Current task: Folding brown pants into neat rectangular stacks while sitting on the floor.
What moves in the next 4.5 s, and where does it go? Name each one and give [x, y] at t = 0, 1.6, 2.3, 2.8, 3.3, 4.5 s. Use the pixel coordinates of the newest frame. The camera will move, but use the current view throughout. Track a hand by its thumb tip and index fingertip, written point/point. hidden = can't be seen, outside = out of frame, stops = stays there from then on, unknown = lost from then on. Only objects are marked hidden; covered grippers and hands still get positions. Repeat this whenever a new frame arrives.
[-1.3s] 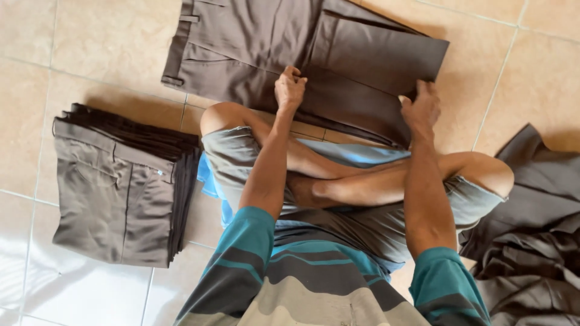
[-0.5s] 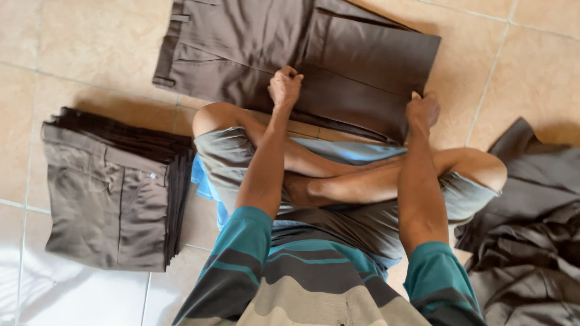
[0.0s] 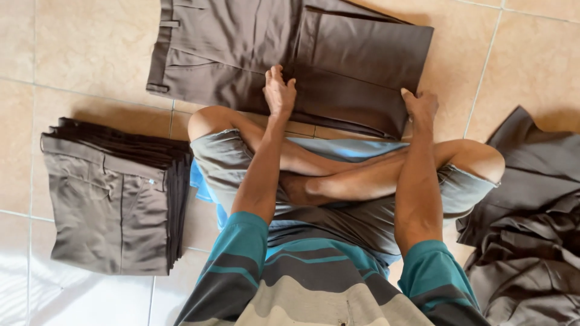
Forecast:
brown pants: [295, 56] [283, 52] [323, 58] [316, 59] [298, 74] [335, 51]
left hand: [294, 82]/[282, 68] [316, 116]/[314, 116] [260, 81]/[255, 83] [267, 80]/[253, 82] [321, 40]/[335, 29] [291, 115]/[296, 113]
right hand: [403, 93]/[414, 96] [341, 75]/[348, 79] [375, 78]/[391, 80] [346, 82]/[364, 64] [354, 3]/outside [370, 86]/[378, 88]

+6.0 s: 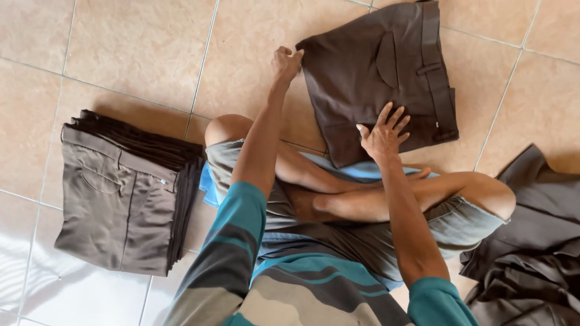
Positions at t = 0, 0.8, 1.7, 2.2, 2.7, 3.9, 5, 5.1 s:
brown pants: [379, 81] [384, 87] [351, 77] [357, 81] [355, 73] [349, 79] stops
left hand: [300, 52]/[293, 57] [341, 130]/[322, 126] [313, 110]/[286, 86] [319, 103]/[295, 74] [321, 60]/[303, 35] [289, 109]/[278, 101] [300, 114]/[289, 89] [298, 113]/[292, 83]
right hand: [361, 125]/[391, 105] [366, 127]/[395, 105] [398, 104]/[406, 107] [390, 110]/[412, 91] [358, 115]/[383, 96] [398, 108]/[411, 107] [406, 98]/[425, 84] [399, 95]/[416, 78]

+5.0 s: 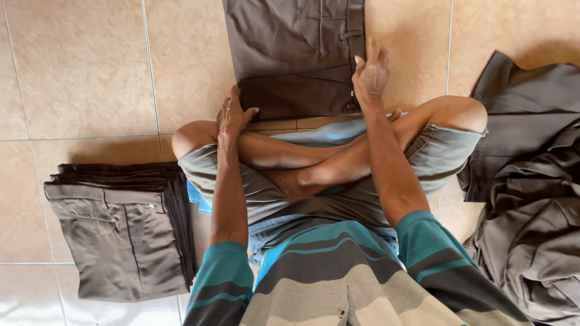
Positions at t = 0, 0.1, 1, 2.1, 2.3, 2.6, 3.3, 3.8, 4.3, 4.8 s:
brown pants: [297, 54] [296, 57] [297, 54] [297, 58] [296, 59] [297, 57] [295, 52] [298, 54] [269, 69] [23, 279]
left hand: [256, 110]/[237, 88] [254, 109]/[237, 81] [249, 101]/[239, 99] [245, 91]/[228, 80] [244, 87]/[225, 78] [249, 75]/[232, 78] [250, 73]/[231, 76] [253, 75]/[236, 78] [222, 81]/[214, 71] [40, 246]/[27, 245]
right hand: [356, 58]/[370, 38] [348, 57]/[359, 34] [359, 68]/[369, 71] [362, 62]/[376, 67] [361, 57]/[376, 65] [364, 54]/[370, 68] [351, 58]/[365, 68] [353, 54]/[370, 53] [338, 44]/[342, 41] [146, 101]/[148, 95]

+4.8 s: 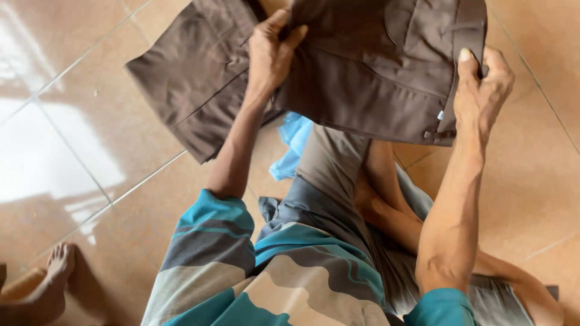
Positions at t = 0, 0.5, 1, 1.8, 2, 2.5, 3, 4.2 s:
brown pants: [381, 63] [122, 58] [168, 76] [230, 151] stops
left hand: [303, 35]/[300, 24] [49, 82]/[45, 76] [154, 117]/[143, 119] [360, 76]/[343, 34] [471, 164]/[488, 113] outside outside outside
right hand: [469, 58]/[469, 56] outside/[252, 1] [243, 68]/[249, 47] [442, 136]/[479, 125] [519, 247]/[570, 262] outside outside outside

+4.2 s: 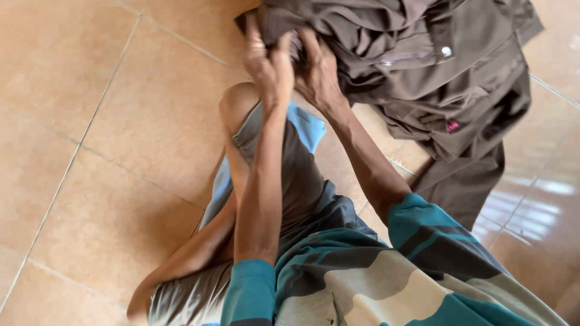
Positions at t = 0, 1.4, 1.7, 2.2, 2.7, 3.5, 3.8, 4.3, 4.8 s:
brown pants: [335, 41] [103, 206] [128, 190] [139, 176] [145, 167] [127, 200] [112, 204] [117, 202] [115, 206]
left hand: [287, 39]/[274, 16] [87, 211]/[63, 256] [161, 196]/[138, 185] [132, 220]/[132, 226] [175, 193]/[158, 180] [74, 240]/[76, 242] [97, 222]/[80, 222] [143, 205]/[146, 216] [128, 205]/[94, 219]
right hand: [288, 63]/[293, 32] [174, 239]/[167, 234] [174, 223]/[163, 223] [162, 196]/[164, 170] [164, 143]/[158, 124] [192, 174]/[194, 154] [155, 162]/[174, 161] [161, 182]/[163, 180] [156, 180]/[134, 169]

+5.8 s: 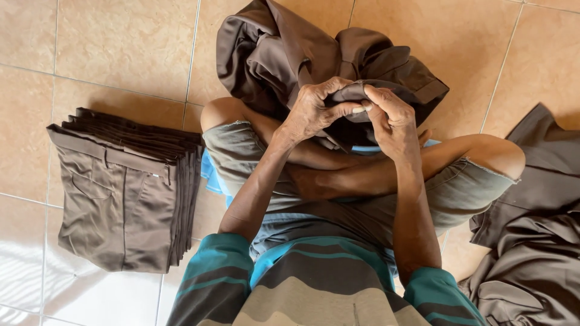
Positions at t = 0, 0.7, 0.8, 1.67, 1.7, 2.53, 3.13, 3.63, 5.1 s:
brown pants: [322, 72] [317, 76] [315, 77] [323, 75] [323, 74] [315, 79] [318, 75] [327, 75] [299, 78]
left hand: [364, 110]/[360, 89] [248, 19]/[245, 44] [238, 17]/[240, 39] [327, 72]/[327, 71] [321, 65]/[320, 68] [295, 20]/[293, 38] [351, 89]/[345, 86] [365, 44]/[364, 29] [368, 74]/[376, 51]
right hand: [369, 103]/[364, 88] [362, 159]/[367, 123] [353, 155]/[357, 125] [350, 129]/[343, 120] [343, 133]/[336, 124] [357, 106]/[362, 105] [377, 108]/[379, 123] [392, 104]/[391, 90] [305, 181]/[313, 155]

